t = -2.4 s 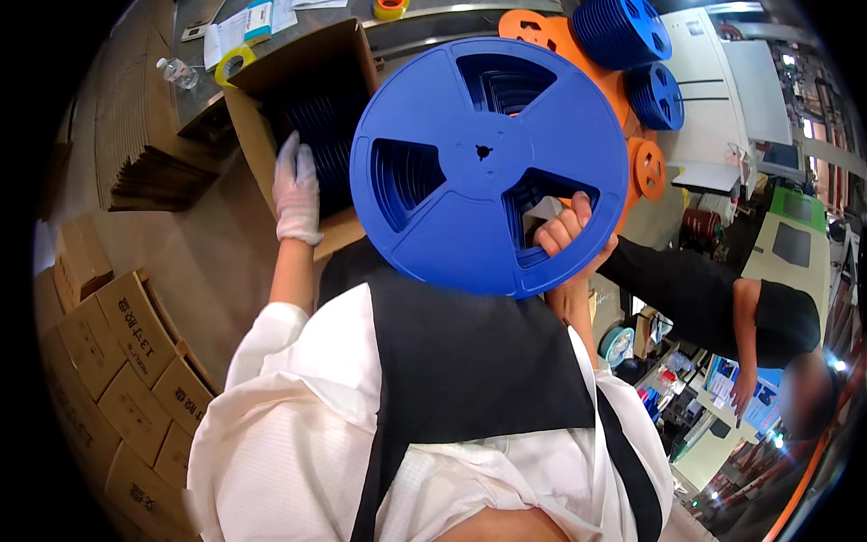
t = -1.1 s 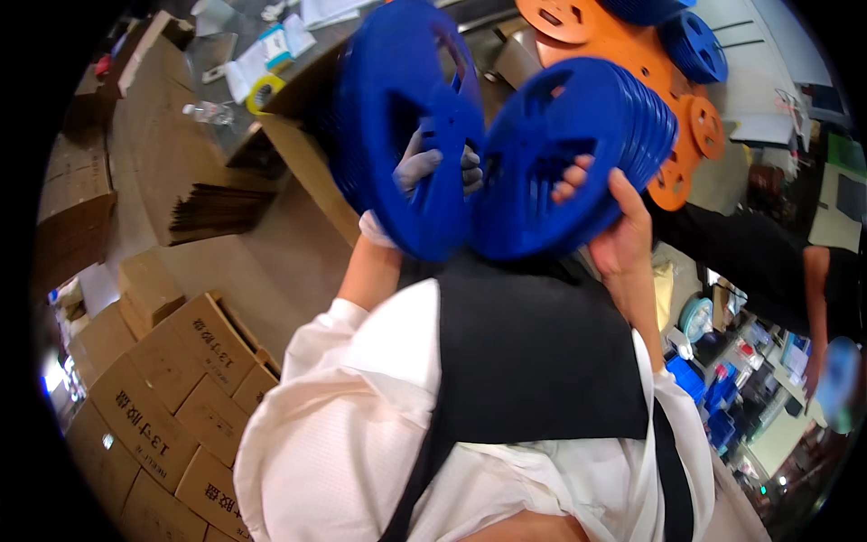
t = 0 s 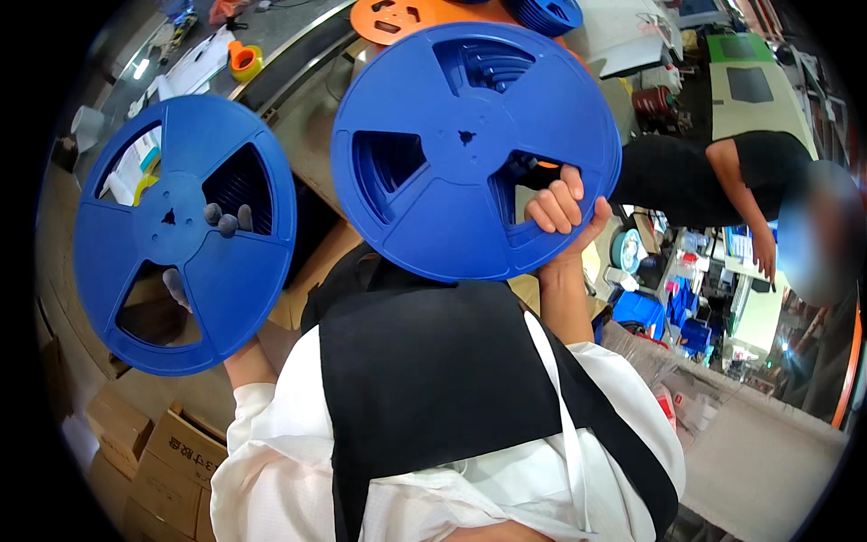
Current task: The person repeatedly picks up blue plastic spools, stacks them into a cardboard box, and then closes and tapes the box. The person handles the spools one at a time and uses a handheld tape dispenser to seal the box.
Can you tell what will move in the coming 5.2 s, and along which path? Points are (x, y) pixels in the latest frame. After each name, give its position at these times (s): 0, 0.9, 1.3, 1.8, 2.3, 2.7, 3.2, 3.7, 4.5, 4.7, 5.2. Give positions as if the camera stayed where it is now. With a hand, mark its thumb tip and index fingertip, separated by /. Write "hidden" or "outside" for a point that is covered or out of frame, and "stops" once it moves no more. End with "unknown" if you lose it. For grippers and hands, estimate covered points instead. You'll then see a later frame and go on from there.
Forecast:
stack of blue spools: (474, 149) (427, 171) (437, 177) (419, 161) (408, 158) (342, 211) (389, 195) (395, 207) (383, 221) (389, 217) (370, 207)
small stack of blue spools: (183, 230) (235, 219) (232, 233) (200, 233) (181, 272) (305, 219) (213, 270) (199, 276) (204, 260) (211, 244) (235, 270)
left hand: (177, 273)/(185, 211) (241, 237)/(291, 184) (225, 246)/(276, 200) (202, 250)/(240, 208) (174, 278)/(197, 243) (327, 229)/(337, 208) (228, 284)/(267, 237) (199, 294)/(225, 239) (194, 272)/(212, 259) (197, 261)/(215, 253) (256, 294)/(270, 298)
right hand: (609, 198)/(583, 195) (471, 167)/(450, 163) (537, 167)/(498, 176) (561, 187)/(514, 188) (571, 196)/(524, 191) (337, 252)/(329, 244) (416, 205)/(406, 191) (433, 193)/(418, 185) (418, 223)/(413, 220) (424, 223)/(420, 219) (414, 222)/(412, 209)

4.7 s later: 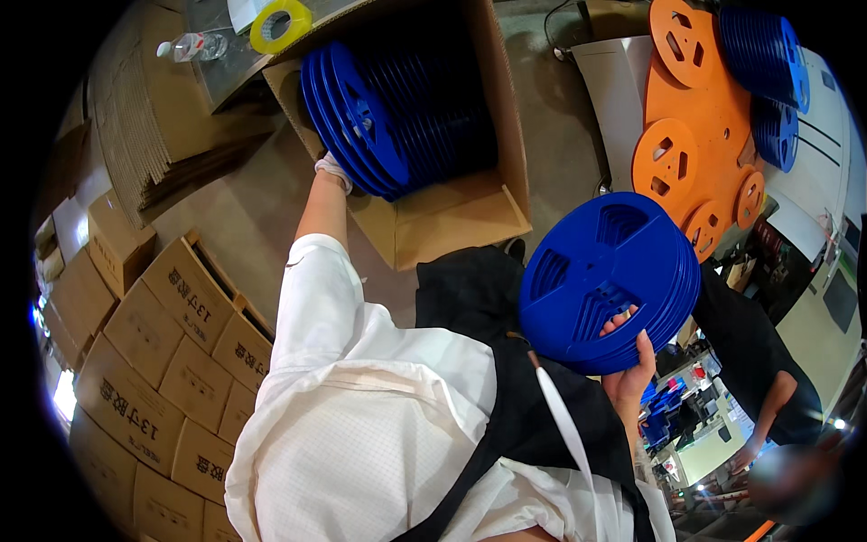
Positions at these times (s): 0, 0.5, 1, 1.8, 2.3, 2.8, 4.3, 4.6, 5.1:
stack of blue spools: (610, 280) (608, 266) (667, 245) (709, 307) (673, 330) (704, 317) (695, 334) (669, 337) (711, 305)
small stack of blue spools: (355, 119) (368, 165) (368, 165) hidden hidden hidden hidden hidden hidden
small stack of blue spools: hidden hidden hidden hidden (636, 274) (618, 254) (595, 271) (568, 295) (436, 133)
left hand: (320, 124)/(345, 121) (373, 198)/(381, 203) (390, 210)/(392, 203) (618, 253)/(629, 193) (606, 303)/(655, 276) (564, 282)/(634, 258) (535, 291)/(618, 271) (515, 311)/(628, 277) (397, 204)/(468, 163)
right hand: (643, 330)/(631, 307) (640, 328)/(640, 304) (709, 342)/(715, 306) (712, 376)/(724, 340) (688, 348)/(684, 322) (708, 380)/(718, 350) (707, 372)/(708, 338) (710, 361)/(705, 330) (705, 412)/(720, 373)

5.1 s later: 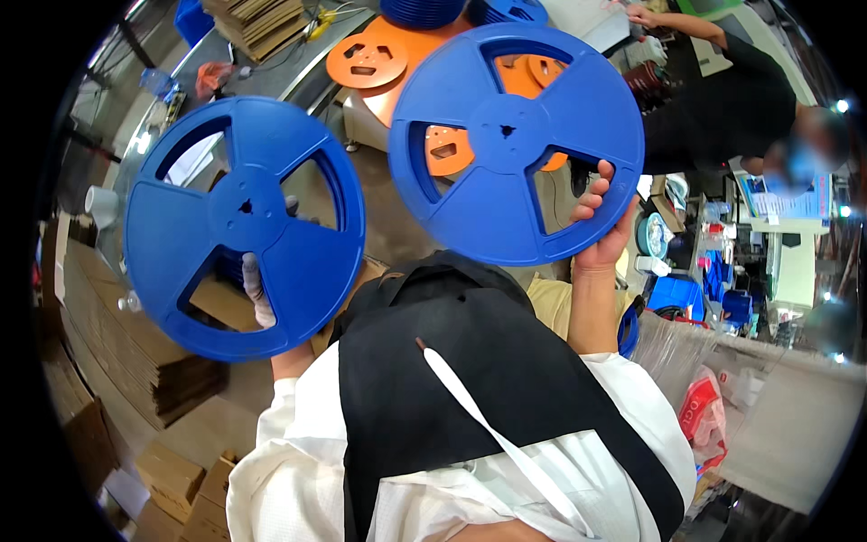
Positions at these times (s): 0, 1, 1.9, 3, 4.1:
small stack of blue spools: (244, 224) (326, 215) (302, 348) (240, 302) (289, 315)
blue plastic spool: hidden (401, 133) (440, 120) stops
left hand: (247, 266)/(278, 230) (340, 230)/(362, 206) (317, 340)/(313, 340) (228, 296)/(233, 292) (325, 350)/(326, 350)
right hand: (641, 199)/(601, 162) (440, 171)/(426, 160) (434, 164)/(437, 144) (471, 298)/(471, 290) (447, 276)/(451, 268)

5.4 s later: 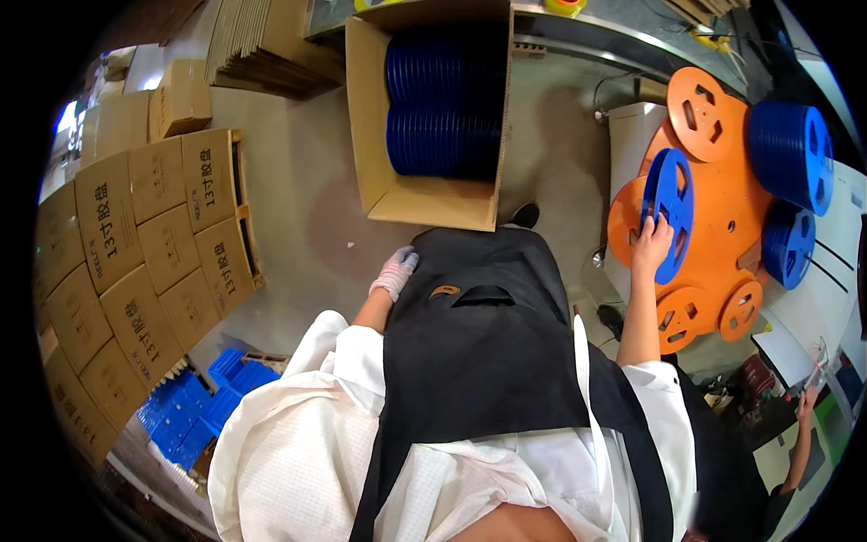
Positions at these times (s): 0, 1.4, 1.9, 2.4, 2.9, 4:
blue plastic spool: (668, 214) (276, 115) (259, 146) (363, 206) (342, 192) (356, 150)
blue plastic spool: hidden hidden hidden hidden (409, 80) (390, 68)
left hand: (416, 255)/(412, 246) (267, 125)/(317, 102) (275, 170)/(310, 159) (352, 236)/(374, 226) (325, 232)/(349, 223) (366, 178)/(373, 173)
right hand: (649, 222)/(658, 217) (287, 150)/(311, 93) (453, 136)/(451, 133) (420, 104)/(426, 98) (410, 82)/(419, 72) (406, 74)/(409, 50)

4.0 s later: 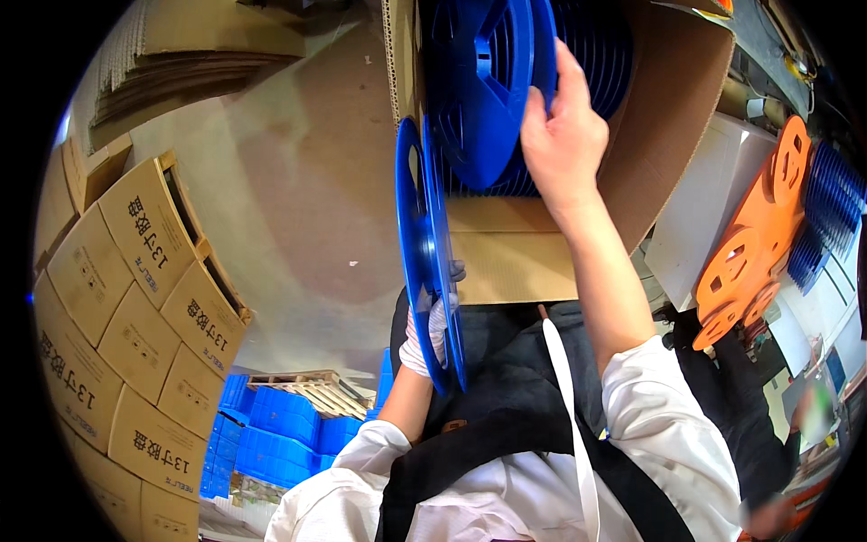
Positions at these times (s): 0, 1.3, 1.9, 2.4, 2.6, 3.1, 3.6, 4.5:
blue plastic spool: (429, 251) (419, 146) (424, 168) (435, 166) (438, 166) (406, 167) (402, 121) (429, 65)
blue plastic spool: (494, 68) (496, 91) (493, 103) (502, 109) (497, 106) (463, 83) (459, 81) (448, 61)
open cardboard box: (555, 135) (555, 135) (555, 135) (555, 135) (555, 135) (555, 135) (555, 135) (522, 136)
left hand: (456, 294)/(445, 259) (451, 168)/(445, 145) (455, 181)/(448, 157) (453, 185)/(447, 164) (452, 186)/(447, 167) (439, 192)/(434, 171) (439, 141)/(439, 120) (428, 220)/(410, 195)
right hand: (537, 92)/(556, 41) (543, 142)/(561, 89) (535, 152)/(554, 100) (536, 172)/(553, 125) (530, 176)/(544, 129) (495, 121)/(505, 78) (485, 115)/(501, 70) (626, 203)/(631, 199)

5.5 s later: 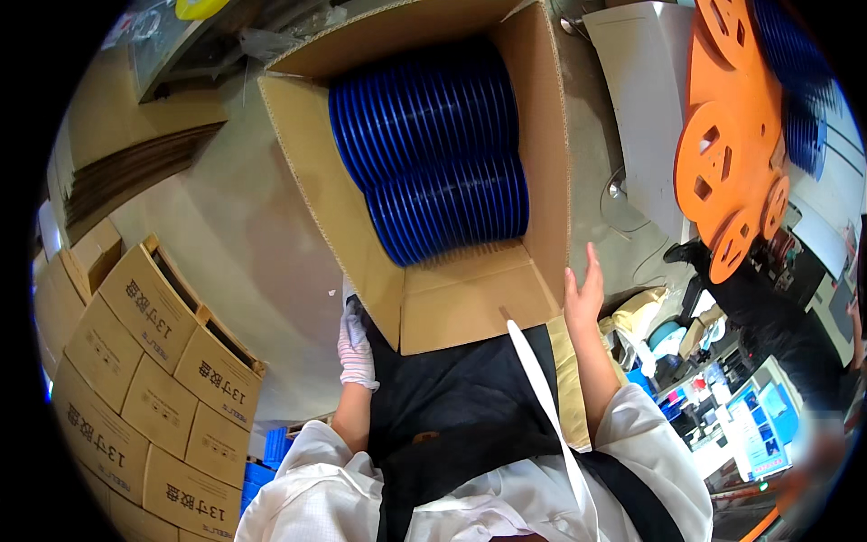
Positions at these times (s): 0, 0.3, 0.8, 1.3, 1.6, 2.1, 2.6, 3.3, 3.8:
left hand: (354, 311)/(356, 298) (376, 311)/(364, 293) (374, 303)/(368, 287) (374, 302)/(366, 288) (362, 292)/(352, 275) (341, 264)/(334, 245) (353, 283)/(346, 270) (378, 296)/(371, 280) (378, 297)/(370, 282)
right hand: (567, 269)/(581, 246) (505, 249)/(511, 220) (511, 202)/(518, 188) (514, 203)/(505, 185) (508, 203)/(503, 192) (498, 198)/(492, 190) (487, 202)/(482, 195) (467, 201)/(465, 196) (452, 205)/(451, 201)

